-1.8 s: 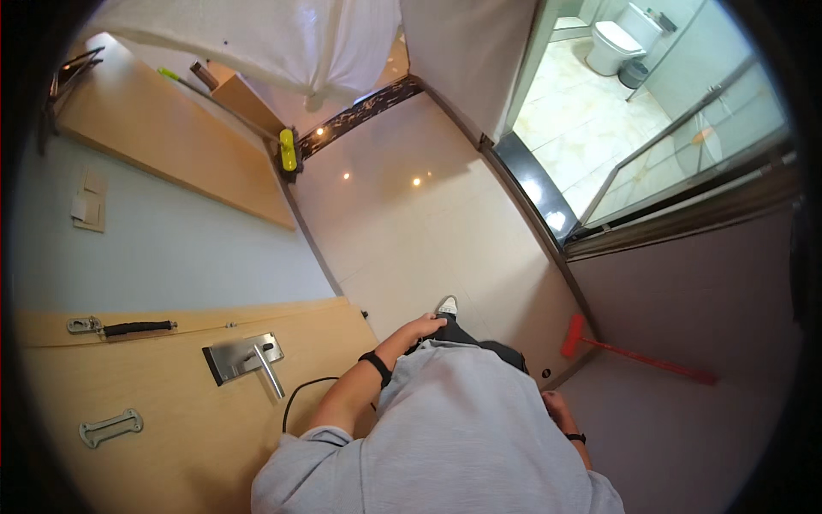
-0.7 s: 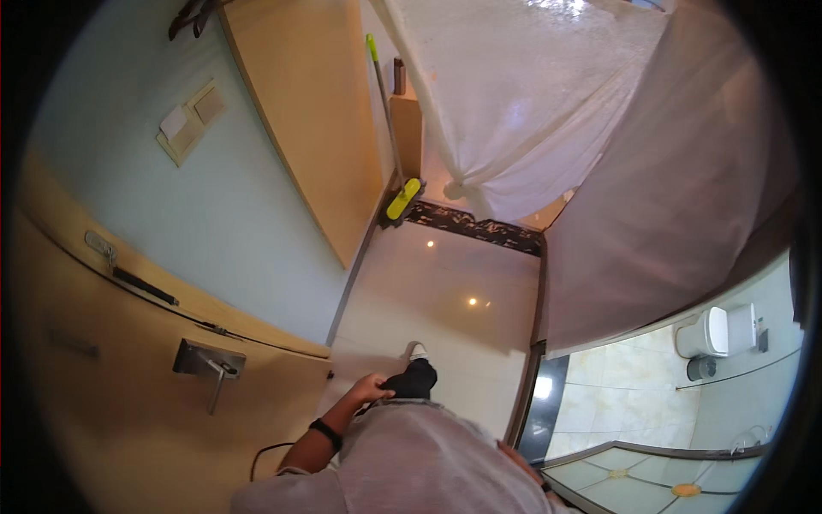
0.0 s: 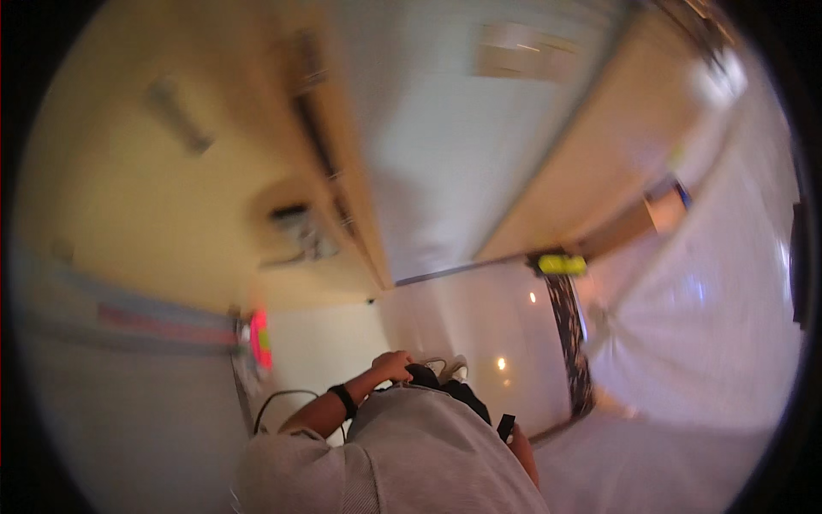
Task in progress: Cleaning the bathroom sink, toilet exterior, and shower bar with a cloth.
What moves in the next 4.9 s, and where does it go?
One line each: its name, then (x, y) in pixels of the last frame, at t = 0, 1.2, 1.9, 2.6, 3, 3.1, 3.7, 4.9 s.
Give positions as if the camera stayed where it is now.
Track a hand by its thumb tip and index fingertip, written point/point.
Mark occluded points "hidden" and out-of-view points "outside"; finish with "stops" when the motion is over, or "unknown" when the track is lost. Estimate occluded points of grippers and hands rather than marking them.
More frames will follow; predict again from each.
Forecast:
left hand: (412, 381)/(411, 362) (456, 487)/(459, 487) outside outside outside outside unknown
right hand: (507, 433)/(510, 424) (407, 450)/(401, 453) outside outside outside outside unknown

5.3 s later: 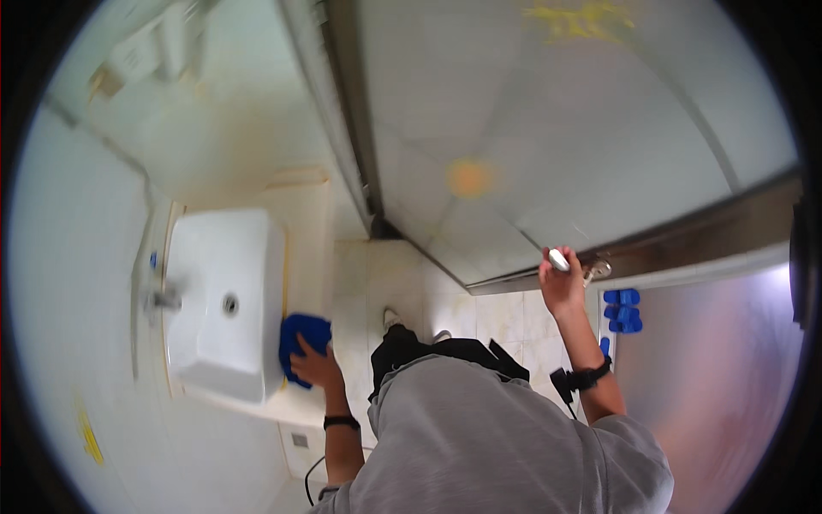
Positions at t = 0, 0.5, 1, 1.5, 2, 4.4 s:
blue cleaning cloth: (303, 342) (301, 349) (290, 348) (295, 347) (298, 360) (298, 360)
frosted glass door with metal frame: (527, 135) (504, 83) (507, 61) (496, 53) (474, 62) (492, 87)
left hand: (326, 349)/(297, 335) (301, 355)/(280, 349) (301, 350)/(284, 343) (324, 330)/(310, 319) (324, 378)/(315, 358) (294, 397)/(284, 414)
right hand: (570, 250)/(562, 247) (567, 207)/(561, 203) (572, 167)/(566, 168) (571, 148)/(566, 148) (570, 148)/(563, 149) (492, 283)/(481, 282)

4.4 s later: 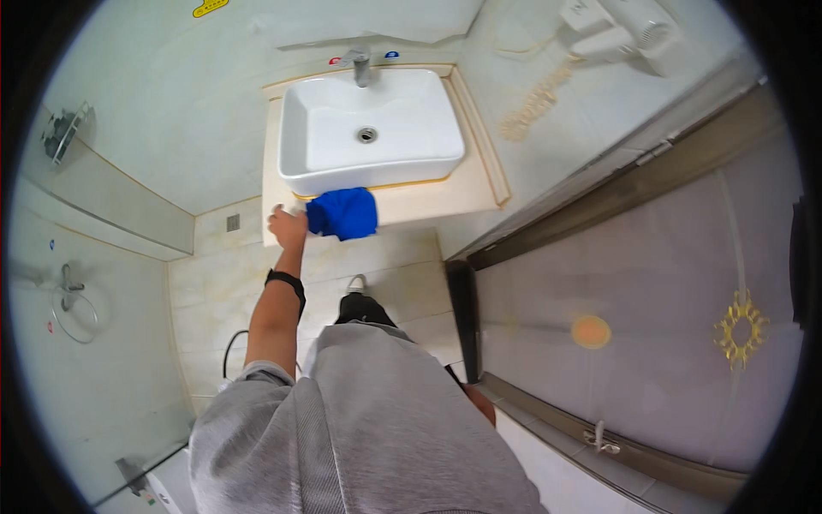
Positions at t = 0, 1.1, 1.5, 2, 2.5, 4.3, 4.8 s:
blue cleaning cloth: (343, 213) (419, 212) (395, 198) (437, 192) (470, 168) (342, 208) (285, 204)
left hand: (304, 211)/(283, 202) (355, 208)/(363, 193) (333, 197)/(340, 183) (417, 231)/(421, 203) (445, 218)/(448, 198) (334, 248)/(330, 224) (279, 236)/(273, 216)
right hand: (459, 387)/(456, 377) (470, 228)/(463, 220) (438, 206)/(442, 195) (426, 222)/(433, 199) (456, 186)/(458, 170) (337, 239)/(336, 210) (280, 233)/(279, 210)

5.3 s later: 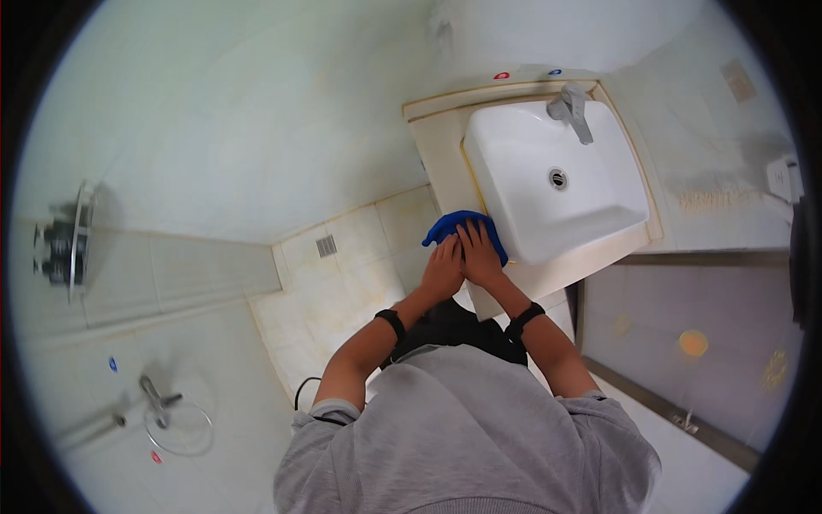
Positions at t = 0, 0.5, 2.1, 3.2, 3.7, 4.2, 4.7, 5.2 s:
blue cleaning cloth: (465, 230) (443, 155) (554, 114) (449, 167) (529, 284) (578, 297) (586, 241) (579, 246)
left hand: (464, 266)/(461, 239) (432, 187)/(440, 160) (529, 121)/(539, 122) (448, 183)/(448, 176) (539, 230)/(540, 234) (557, 218)/(559, 221) (538, 191)/(521, 181) (570, 248)/(570, 232)
right hand: (461, 252)/(463, 226) (434, 180)/(442, 156) (420, 338)/(426, 337) (438, 415)/(443, 411) (530, 317)/(554, 291) (598, 305)/(602, 298) (623, 208)/(625, 201) (593, 244)/(591, 226)

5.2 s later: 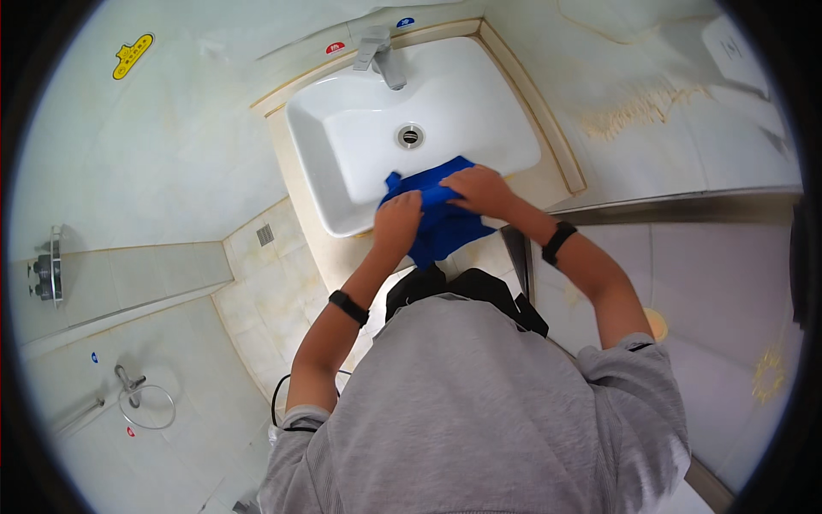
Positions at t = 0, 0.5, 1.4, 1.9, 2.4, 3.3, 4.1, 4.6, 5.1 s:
blue cleaning cloth: (434, 209) (508, 167) (454, 83) (480, 123) (426, 179) (343, 202) (325, 185) (328, 184) (313, 97)
left hand: (424, 213)/(418, 195) (518, 184)/(503, 172) (367, 221)/(343, 205) (322, 214)/(305, 211) (331, 207)/(321, 199) (324, 213)/(323, 201) (320, 223)/(326, 207) (319, 220)/(319, 206) (328, 216)/(326, 204)
right hand: (453, 204)/(447, 184) (528, 186)/(536, 177) (457, 62)/(472, 52) (486, 138)/(479, 110) (382, 193)/(404, 193) (330, 180)/(322, 183) (306, 193)/(346, 178) (312, 192)/(335, 173) (325, 94)/(319, 69)

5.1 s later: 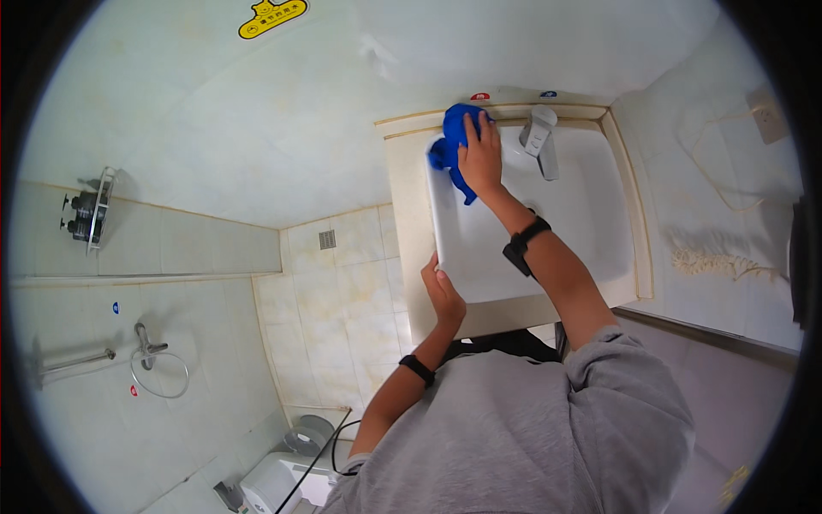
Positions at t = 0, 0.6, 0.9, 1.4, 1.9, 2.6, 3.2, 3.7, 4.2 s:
blue cleaning cloth: (457, 144) (532, 196) (564, 163) (479, 163) (467, 165) (566, 172) (557, 171) (509, 179) (488, 181)
left hand: (443, 270)/(440, 254) (446, 266)/(439, 251) (437, 250)/(422, 254) (432, 244)/(423, 257) (430, 244)/(426, 258) (432, 242)/(427, 257) (436, 242)/(431, 257) stops
right hand: (469, 146)/(473, 118) (557, 185)/(555, 177) (587, 135)/(590, 135) (479, 155)/(479, 146) (513, 159)/(512, 157) (570, 137)/(577, 119) (555, 122)/(558, 120) (526, 169)/(521, 165) (533, 159)/(528, 153)

